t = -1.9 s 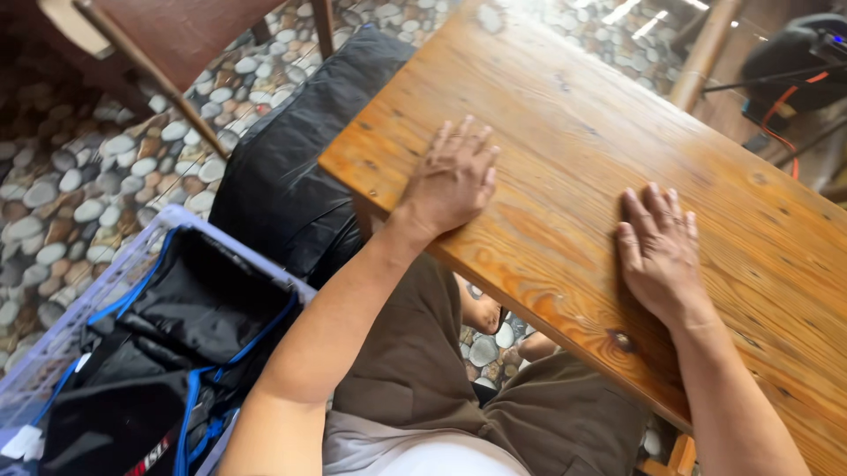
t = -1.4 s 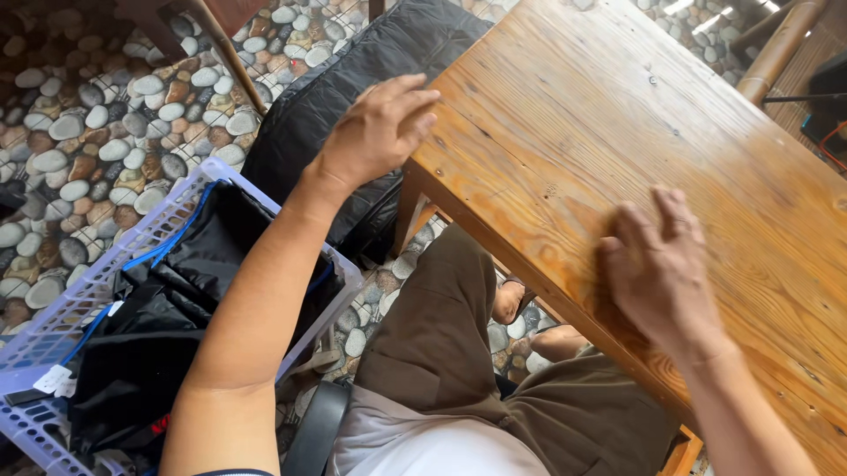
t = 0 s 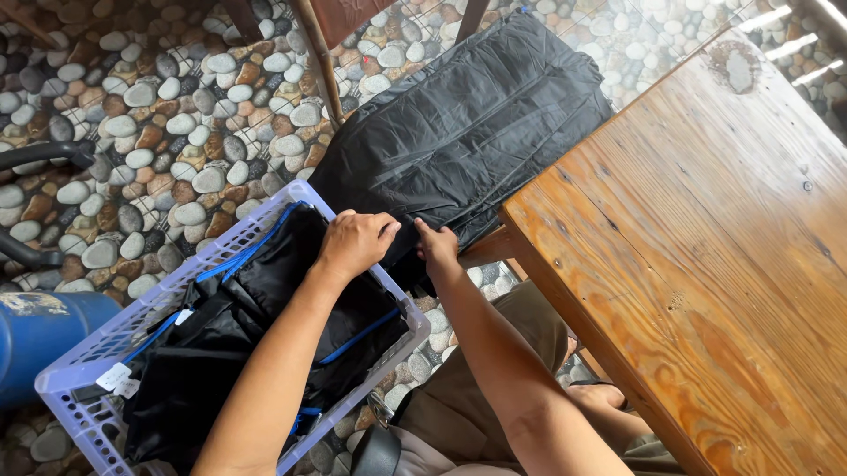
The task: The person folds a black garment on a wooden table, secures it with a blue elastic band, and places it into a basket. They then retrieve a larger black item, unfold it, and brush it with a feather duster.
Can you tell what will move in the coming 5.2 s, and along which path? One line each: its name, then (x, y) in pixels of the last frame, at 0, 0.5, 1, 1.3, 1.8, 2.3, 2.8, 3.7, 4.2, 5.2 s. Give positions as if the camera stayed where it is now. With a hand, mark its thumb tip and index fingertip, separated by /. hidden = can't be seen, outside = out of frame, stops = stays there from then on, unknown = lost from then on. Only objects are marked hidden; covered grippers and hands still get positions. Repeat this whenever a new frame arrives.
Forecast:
black rain pants with reflective stripe: (457, 135) (460, 133) (469, 131) (471, 133) (475, 131) (487, 127) (479, 121) (484, 131) (475, 132) (450, 158)
left hand: (394, 225)/(393, 224) (390, 199)/(386, 192) (366, 145)/(351, 146) (374, 159)/(358, 156) (359, 155)/(345, 152) (402, 138)/(387, 131) (414, 112)/(377, 94) (389, 124)/(360, 157) (360, 131)/(359, 139) (383, 197)/(357, 201)
right hand: (414, 220)/(426, 230) (439, 189)/(444, 197) (441, 228)/(449, 236) (442, 223)/(448, 235) (443, 229)/(439, 237) (446, 226)/(454, 239) (448, 214)/(452, 225) (450, 204)/(436, 211) (448, 208)/(434, 217) (407, 230)/(419, 230)

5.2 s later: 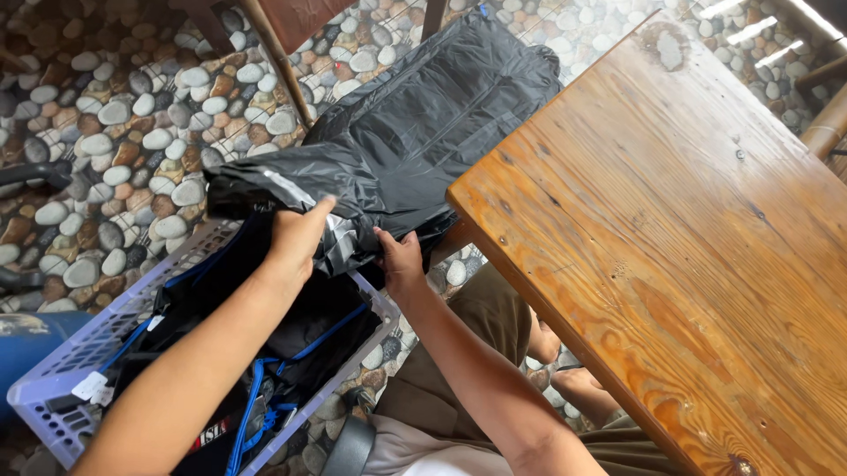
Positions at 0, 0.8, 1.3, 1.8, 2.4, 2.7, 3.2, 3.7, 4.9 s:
black rain pants with reflective stripe: (404, 156) (311, 206) (200, 223) (529, 150) (775, 281) (824, 322) (822, 331) outside outside
left hand: (342, 198)/(320, 204) (150, 272)/(96, 225) unknown
right hand: (377, 231)/(390, 230) (400, 228)/(426, 216) (388, 135)/(402, 82) (832, 210)/outside outside outside outside outside outside

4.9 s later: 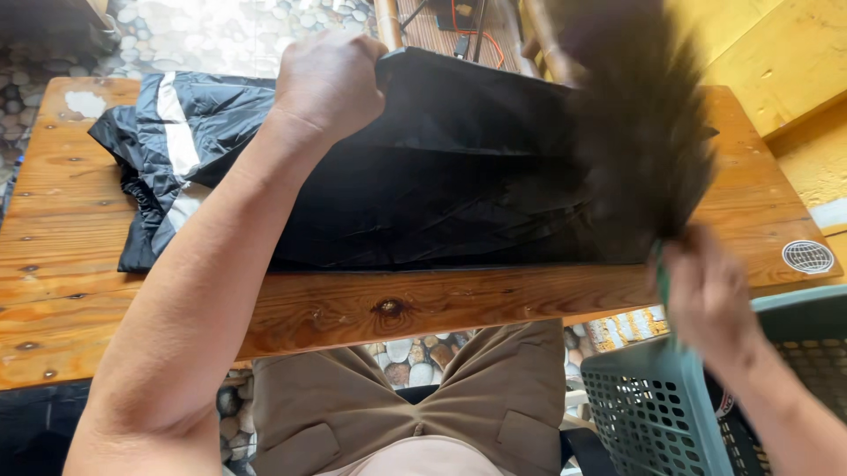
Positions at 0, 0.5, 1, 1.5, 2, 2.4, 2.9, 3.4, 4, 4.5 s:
black rain pants with reflective stripe: (397, 172) (409, 164) (399, 176) (387, 160) (389, 155) (383, 163) (351, 172) stops
feather duster with green handle: (644, 152) (504, 264) (568, 288) (364, 337) (498, 302) (766, 271) (477, 210) (193, 301) (188, 228) (536, 173)
left hand: (363, 86)/(368, 89) (379, 49)/(375, 54) (396, 91)/(386, 101) (357, 113)/(371, 122) (371, 149)/(373, 170) (360, 212)/(377, 209) (269, 255)/(241, 196) (205, 254)/(120, 186) (165, 235)/(62, 191) (170, 241)/(114, 202)
right hand: (677, 250)/(660, 265) (568, 333)/(565, 341) (543, 362)/(533, 364) (437, 388)/(437, 387) (555, 356)/(557, 372) (748, 314)/(761, 326) (548, 281)/(540, 229) (373, 354)/(350, 293) (316, 322)/(293, 267) (540, 247)/(540, 270)

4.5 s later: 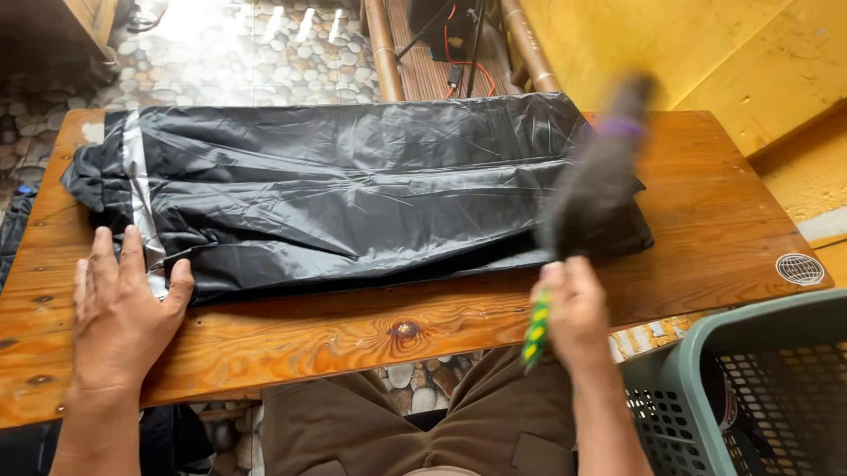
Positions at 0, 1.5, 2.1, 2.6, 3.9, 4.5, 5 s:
black rain pants with reflective stripe: (364, 192) (375, 202) (395, 200) (399, 217) (417, 207) stops
feather duster with green handle: (589, 198) (715, 165) (708, 149) (708, 149) (708, 149) (682, 154) (308, 243)
left hand: (187, 268)/(131, 231) (131, 212)/(62, 196) (173, 179)/(157, 196) (161, 188)/(152, 210) (109, 235)/(197, 214) (200, 239)/(171, 198) (199, 207)/(187, 181)
right hand: (550, 265)/(551, 287) (711, 200)/(758, 180) (587, 167)/(587, 165) (611, 178)/(608, 182) (684, 183)/(646, 183) (713, 211)/(714, 226) (393, 346)/(358, 276)

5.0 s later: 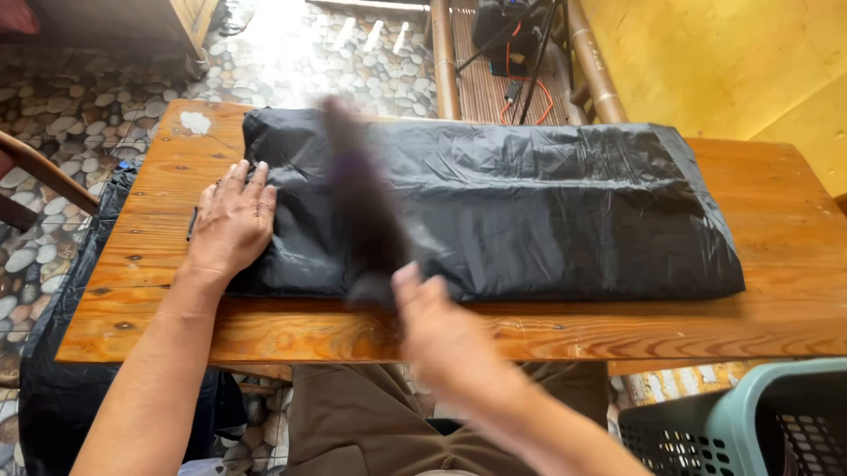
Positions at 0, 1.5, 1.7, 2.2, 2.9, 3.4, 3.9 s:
feather duster with green handle: (371, 231) (360, 277) (483, 238) (519, 207) (434, 226) (631, 169) (815, 188)
left hand: (273, 191)/(265, 166) (261, 186)/(250, 166) stops
right hand: (434, 342)/(408, 270) (426, 382)/(411, 333) (516, 330)/(508, 291) (531, 315)/(525, 268) (477, 337)/(461, 280) (612, 269)/(601, 220) (826, 266)/(821, 245)

